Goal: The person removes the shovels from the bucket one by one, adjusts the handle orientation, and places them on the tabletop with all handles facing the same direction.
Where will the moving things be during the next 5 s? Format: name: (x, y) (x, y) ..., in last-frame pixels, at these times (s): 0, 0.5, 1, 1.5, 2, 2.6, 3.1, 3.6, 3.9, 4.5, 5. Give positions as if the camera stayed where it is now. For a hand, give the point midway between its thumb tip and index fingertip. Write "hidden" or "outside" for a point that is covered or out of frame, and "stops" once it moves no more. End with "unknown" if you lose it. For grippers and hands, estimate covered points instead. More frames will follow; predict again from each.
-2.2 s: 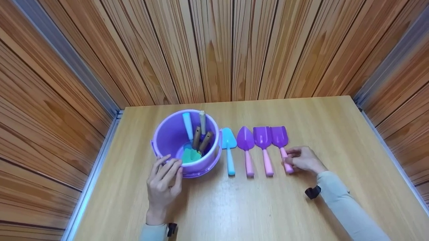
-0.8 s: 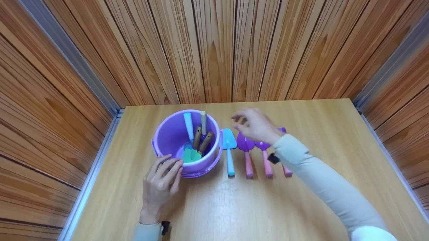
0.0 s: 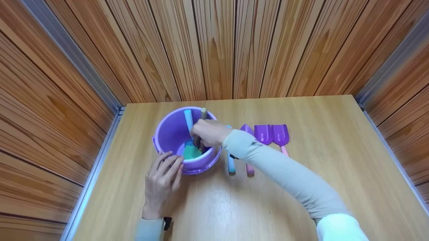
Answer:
yellow shovel with wooden handle: (203, 147) (204, 143) (205, 139) (203, 137) (205, 133) (209, 122) (238, 112) (260, 116) (275, 123) (296, 131) (302, 140)
right hand: (200, 140) (199, 143) (199, 142) (202, 134) (208, 124) (219, 118) (253, 117) (273, 126) (285, 132) (302, 142) (306, 150)

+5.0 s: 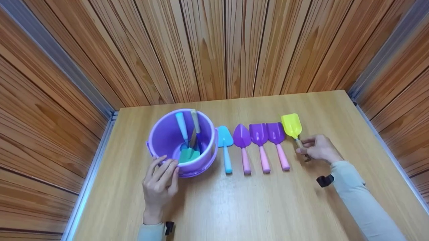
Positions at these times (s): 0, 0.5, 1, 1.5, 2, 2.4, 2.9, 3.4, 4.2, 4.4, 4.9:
right hand: (302, 147) (303, 152) (302, 151) (301, 152) (298, 139) (264, 117) (212, 117) (194, 139) (196, 142) stops

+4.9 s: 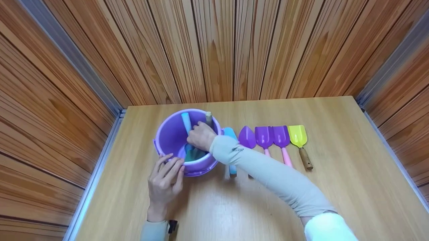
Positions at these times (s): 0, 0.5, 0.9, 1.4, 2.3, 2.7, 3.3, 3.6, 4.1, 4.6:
green shovel with wooden handle: (196, 149) (193, 142) (191, 128) (219, 112) (287, 115) (304, 123) (318, 136) (321, 142) (321, 146) (320, 146)
right hand: (199, 143) (195, 133) (196, 121) (226, 111) (295, 122) (309, 132) (320, 143) (324, 149) (324, 152) (323, 153)

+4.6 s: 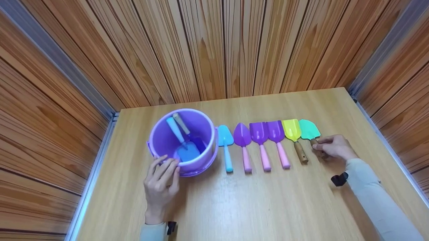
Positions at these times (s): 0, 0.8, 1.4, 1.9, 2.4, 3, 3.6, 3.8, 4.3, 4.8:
light blue rounded-square plastic shovel: (183, 141) (183, 141) (183, 141) (183, 141) (183, 141) (183, 144) (189, 144) (190, 144) (190, 140) (189, 123)
right hand: (318, 145) (316, 138) (273, 119) (220, 119) (191, 138) (185, 146) (191, 143) (191, 142) (189, 138) (193, 118)

